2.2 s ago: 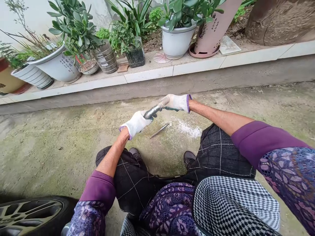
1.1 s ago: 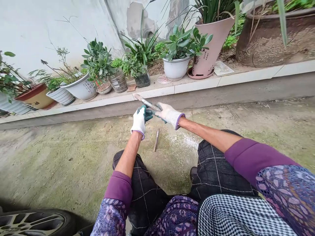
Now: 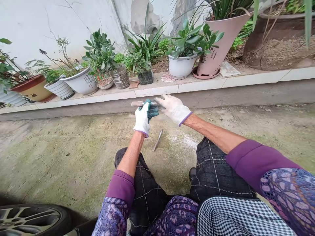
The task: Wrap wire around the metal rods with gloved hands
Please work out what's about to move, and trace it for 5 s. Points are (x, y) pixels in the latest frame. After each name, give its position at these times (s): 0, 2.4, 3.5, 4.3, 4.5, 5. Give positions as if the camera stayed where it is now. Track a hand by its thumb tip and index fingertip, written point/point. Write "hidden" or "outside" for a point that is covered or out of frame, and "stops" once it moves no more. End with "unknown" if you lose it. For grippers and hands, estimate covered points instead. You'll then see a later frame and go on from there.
metal rod with thick silver wire coil: (150, 104) (166, 119) (170, 130) (155, 115) (163, 133) (164, 119)
thin metal rod with small wire coil: (158, 140) (163, 149) (162, 156) (155, 146) (159, 151) (159, 152)
left hand: (149, 100)/(150, 104) (160, 125)/(161, 127) (161, 133)/(165, 134) (153, 124)/(156, 124) (156, 128)/(159, 128) (160, 127)/(162, 127)
right hand: (160, 108)/(155, 101) (172, 121)/(176, 120) (173, 130)/(177, 129) (160, 118)/(161, 120) (170, 135)/(172, 137) (166, 122)/(169, 120)

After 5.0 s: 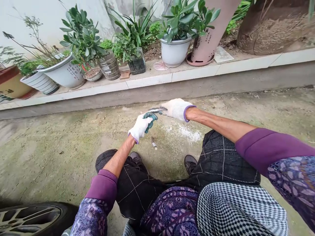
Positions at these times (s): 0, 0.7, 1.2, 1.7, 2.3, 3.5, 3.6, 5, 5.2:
metal rod with thick silver wire coil: (157, 110) (159, 125) (158, 110) (148, 106) (162, 125) (163, 131) (163, 127) (164, 128) (159, 116)
thin metal rod with small wire coil: (154, 144) (149, 138) (156, 142) (150, 135) (158, 149) (157, 142) (156, 142) (154, 146) (153, 146)
left hand: (154, 119)/(156, 118) (153, 123)/(156, 121) (153, 117)/(154, 117) (148, 116)/(150, 116) (155, 127)/(158, 128) (156, 126)/(159, 124) (155, 126)/(159, 125) (156, 127)/(158, 127) (157, 122)/(157, 123)
right hand: (160, 113)/(163, 111) (166, 128)/(168, 128) (161, 113)/(164, 112) (152, 110)/(155, 111) (168, 127)/(171, 126) (169, 131)/(173, 130) (170, 129)/(174, 127) (170, 129)/(174, 127) (164, 119)/(166, 118)

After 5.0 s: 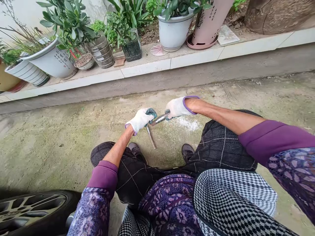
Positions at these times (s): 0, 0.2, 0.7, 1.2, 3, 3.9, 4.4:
metal rod with thick silver wire coil: (161, 119) (157, 107) (144, 99) hidden (147, 95) (151, 100) (153, 103)
thin metal rod with small wire coil: (151, 137) (151, 137) (146, 139) (148, 138) (143, 144) (153, 136) (147, 134)
left hand: (153, 118)/(155, 117) (154, 113)/(154, 113) (146, 109)/(147, 109) (153, 118)/(155, 118) (148, 108)/(152, 106) (156, 125)/(153, 127) (150, 109)/(153, 109)
right hand: (167, 120)/(171, 117) (161, 109)/(164, 108) (148, 104)/(152, 105) unknown

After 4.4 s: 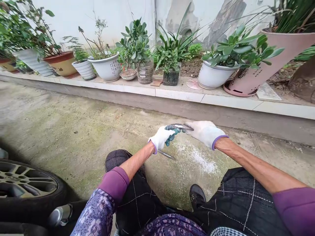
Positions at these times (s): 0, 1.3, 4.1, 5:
metal rod with thick silver wire coil: (181, 127) (182, 140) (182, 139) (179, 151)
left hand: (178, 132)/(180, 132) (178, 144)/(175, 146) (176, 144)/(176, 145) (176, 145)/(178, 144)
right hand: (186, 130)/(186, 129) (187, 144)/(188, 143) (185, 138)/(188, 139) (187, 154)/(191, 153)

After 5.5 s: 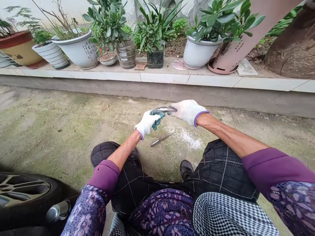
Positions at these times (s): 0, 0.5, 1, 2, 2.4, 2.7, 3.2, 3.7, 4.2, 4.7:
metal rod with thick silver wire coil: (165, 109) (155, 105) (160, 112) (158, 105) (161, 109) (164, 104) (171, 144) (165, 116) (163, 109) (171, 130)
thin metal rod with small wire coil: (161, 139) (159, 146) (157, 146) (154, 148) (156, 147) (157, 148) (155, 147) (160, 146) (163, 143) (164, 145)
left hand: (164, 116)/(163, 117) (157, 112)/(155, 112) (162, 117)/(161, 118) (164, 107)/(161, 111) (165, 109)/(162, 114) (163, 112)/(162, 113) (163, 138)/(166, 139) (163, 119)/(162, 120) (162, 118)/(163, 119) (167, 131)/(167, 132)
right hand: (170, 114)/(173, 113) (159, 111)/(165, 112) (165, 121)/(166, 119) (166, 114)/(167, 112) (165, 117)/(167, 116) (166, 111)/(169, 112) (179, 144)/(182, 143) (169, 117)/(171, 116) (167, 115)/(169, 116) (177, 132)/(180, 132)

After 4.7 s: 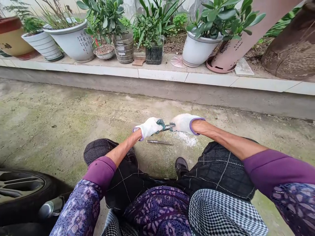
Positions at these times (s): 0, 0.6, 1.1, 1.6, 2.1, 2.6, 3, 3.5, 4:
metal rod with thick silver wire coil: (167, 127) (158, 95) (167, 133) (162, 105) (160, 110) (170, 125) (161, 105) (161, 115) (168, 124)
left hand: (163, 129)/(164, 129) (158, 110)/(159, 111) (162, 125)/(165, 126) (164, 116)/(165, 116) (159, 114)/(158, 116) (165, 127)/(166, 127) (161, 117)/(165, 114) (161, 120)/(163, 120) (164, 127)/(166, 127)
right hand: (173, 130)/(176, 130) (163, 102)/(166, 103) (174, 134)/(179, 132) (169, 109)/(172, 108) (163, 116)/(166, 116) (172, 126)/(177, 126) (167, 110)/(168, 108) (164, 122)/(169, 122) (171, 129)/(175, 126)

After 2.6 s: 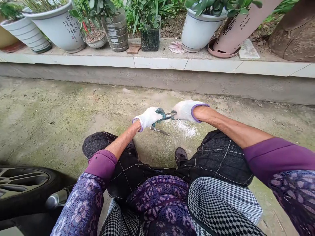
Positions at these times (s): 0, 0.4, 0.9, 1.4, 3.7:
metal rod with thick silver wire coil: (168, 116) (159, 96) (158, 106) (167, 116) hidden
left hand: (163, 118)/(165, 119) (159, 108)/(162, 105) (159, 112)/(161, 111) (162, 119)/(164, 118) unknown
right hand: (170, 117)/(175, 117) (164, 100)/(166, 99) (162, 113)/(167, 113) (170, 120)/(173, 117) unknown

